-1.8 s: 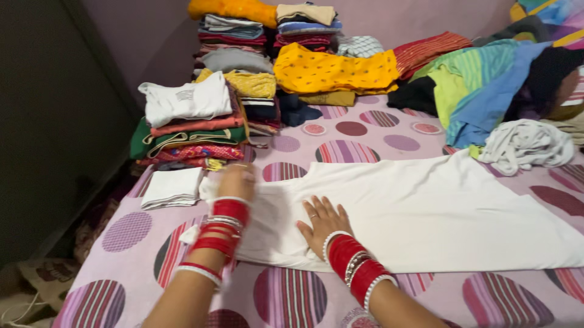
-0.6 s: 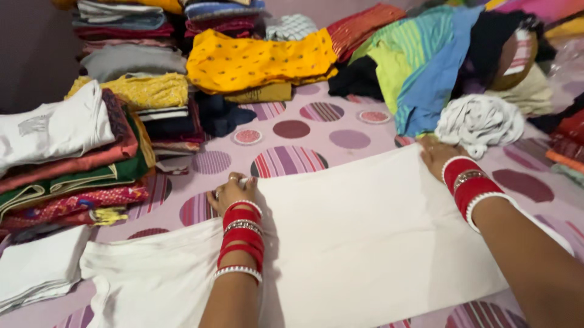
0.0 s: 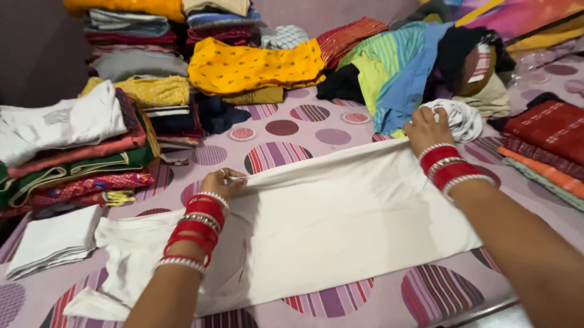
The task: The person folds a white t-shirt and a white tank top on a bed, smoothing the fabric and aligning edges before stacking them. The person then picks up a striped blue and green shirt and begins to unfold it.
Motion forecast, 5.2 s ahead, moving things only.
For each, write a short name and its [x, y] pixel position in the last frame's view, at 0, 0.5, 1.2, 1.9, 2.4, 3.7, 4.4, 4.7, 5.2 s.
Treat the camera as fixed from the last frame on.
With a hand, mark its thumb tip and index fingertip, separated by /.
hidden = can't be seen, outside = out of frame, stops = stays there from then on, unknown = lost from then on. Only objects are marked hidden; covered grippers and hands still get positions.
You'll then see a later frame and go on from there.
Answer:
white t-shirt: [297, 232] [294, 245] [292, 240] [293, 238] [294, 238] [363, 243] [288, 240] [276, 246] [312, 232]
left hand: [245, 181]/[244, 178] [244, 237]/[240, 227] [284, 224]/[276, 204] [283, 221]/[268, 201] [276, 223]/[266, 203] [362, 229]/[348, 212] [237, 216]/[236, 209] [189, 243]/[190, 235] [232, 246]/[215, 229]
right hand: [413, 134]/[407, 131] [468, 177]/[461, 174] [295, 226]/[293, 213] [307, 208]/[313, 182] [426, 182]/[451, 169] [462, 142]/[458, 150] [331, 212]/[331, 199] [343, 216]/[365, 199] [381, 188]/[389, 169]

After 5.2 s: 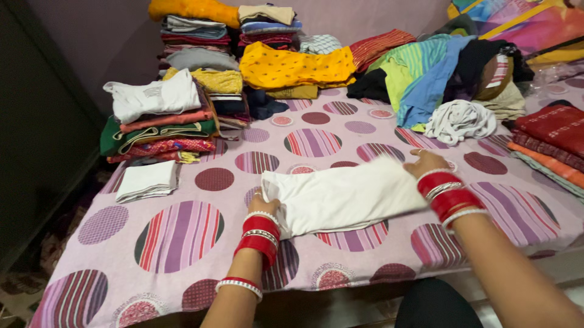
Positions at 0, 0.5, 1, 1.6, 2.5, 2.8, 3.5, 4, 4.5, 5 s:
white t-shirt: [339, 198] [357, 194] [341, 199] [351, 196] [345, 199] [322, 192] [292, 206] [298, 203] [299, 207] [300, 207]
left hand: [275, 202]/[262, 189] [316, 187]/[304, 180] [295, 190]/[282, 174] [300, 188]/[281, 171] [342, 197]/[327, 180] [340, 202]/[327, 182] [346, 224]/[332, 204] [284, 226]/[271, 205] [282, 175]/[272, 173] [268, 185]/[274, 181]
right hand: [400, 166]/[409, 153] [319, 208]/[318, 195] [391, 185]/[404, 175] [308, 204]/[307, 182] [397, 186]/[404, 180] [356, 140]/[352, 147] [278, 180]/[272, 161] [288, 212]/[282, 190] [289, 224]/[284, 197] [298, 195]/[310, 173]

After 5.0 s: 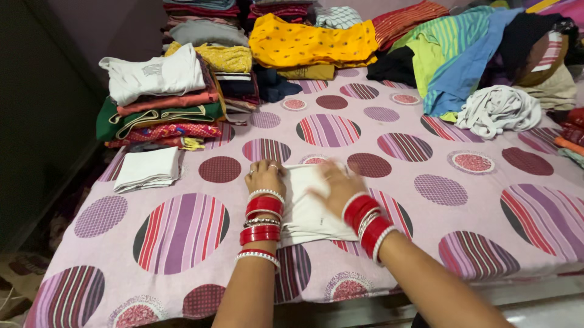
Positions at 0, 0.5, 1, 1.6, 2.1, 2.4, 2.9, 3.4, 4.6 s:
white t-shirt: [310, 202] [316, 200] [315, 197] [312, 202] [319, 188] [344, 133] [315, 197] [334, 194] [179, 155]
left hand: [276, 177]/[283, 173] [318, 190]/[311, 168] [315, 241]/[305, 201] [302, 195]/[279, 173] [296, 193]/[273, 176] [288, 197]/[270, 181] [300, 204]/[272, 181] [292, 165]/[282, 153] [140, 158]/[140, 136]
right hand: [309, 190]/[322, 165] [329, 179]/[348, 157] [345, 179]/[364, 162] [352, 230]/[349, 219] [337, 162]/[339, 163] [325, 142]/[325, 126] [313, 183]/[312, 157] [399, 185]/[403, 181] [212, 135]/[212, 133]

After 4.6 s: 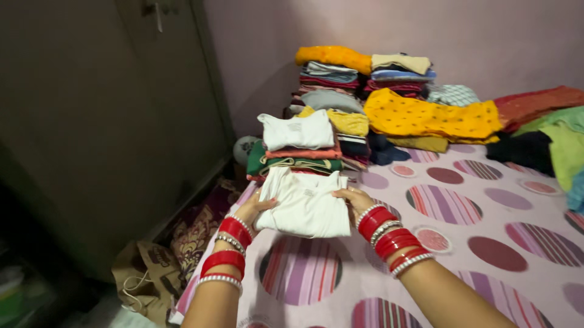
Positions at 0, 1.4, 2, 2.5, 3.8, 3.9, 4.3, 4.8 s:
white t-shirt: [304, 204] [269, 219] stops
white tank top: outside outside outside outside [472, 243] [465, 243] [470, 262] [477, 274]
left hand: [277, 201]/[278, 182] [447, 256]/[428, 231] [502, 265]/[474, 236] [477, 257]/[463, 244] [425, 248]/[417, 212] [412, 248]/[415, 223] [373, 256]/[389, 234] [382, 268]/[386, 239]
right hand: [333, 192]/[332, 189] [454, 253]/[461, 233] outside [475, 256]/[472, 249] [491, 255]/[503, 249] [501, 250]/[515, 249] [524, 261]/[535, 257] [498, 270]/[497, 251]

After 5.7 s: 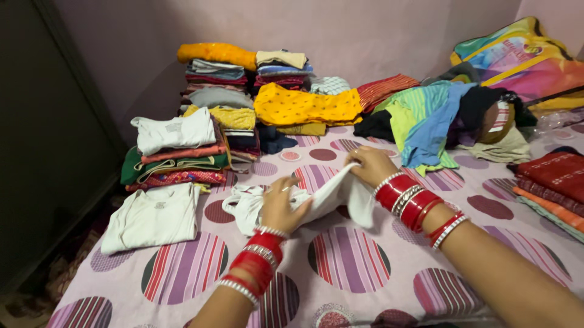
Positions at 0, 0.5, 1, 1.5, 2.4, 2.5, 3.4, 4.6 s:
white tank top: [315, 200] [337, 180] [344, 181] [344, 163] [328, 169] [332, 166] [377, 151] [392, 210]
left hand: [310, 201]/[297, 180] [295, 189]/[283, 182] [356, 115]/[346, 108] [295, 159]/[273, 156] [244, 97]/[244, 88] [239, 101]/[238, 90] [224, 10]/[223, 7] [297, 118]/[297, 112]
right hand: [351, 169]/[347, 163] [411, 97]/[408, 91] [353, 91]/[347, 91] [444, 51]/[448, 49] [428, 68]/[433, 64] [448, 61]/[454, 59] outside [473, 96]/[478, 87]

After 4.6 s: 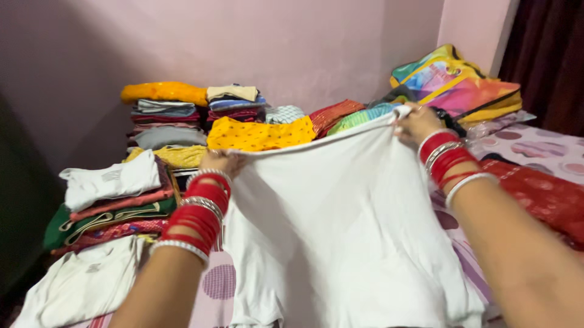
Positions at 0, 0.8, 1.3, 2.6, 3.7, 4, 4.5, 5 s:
white tank top: [342, 232] [336, 247] [341, 257] [359, 253] [341, 252] [339, 249] stops
left hand: [236, 151]/[237, 144] [282, 213]/[263, 199] [274, 230]/[259, 215] [248, 264]/[235, 254] [143, 245]/[131, 251] [140, 230]/[142, 236] [134, 237]/[123, 237] [151, 243]/[140, 250]
right hand: [398, 116]/[402, 107] [348, 191]/[366, 171] [351, 210]/[361, 196] [280, 246]/[288, 226] [282, 252]/[290, 230] stops

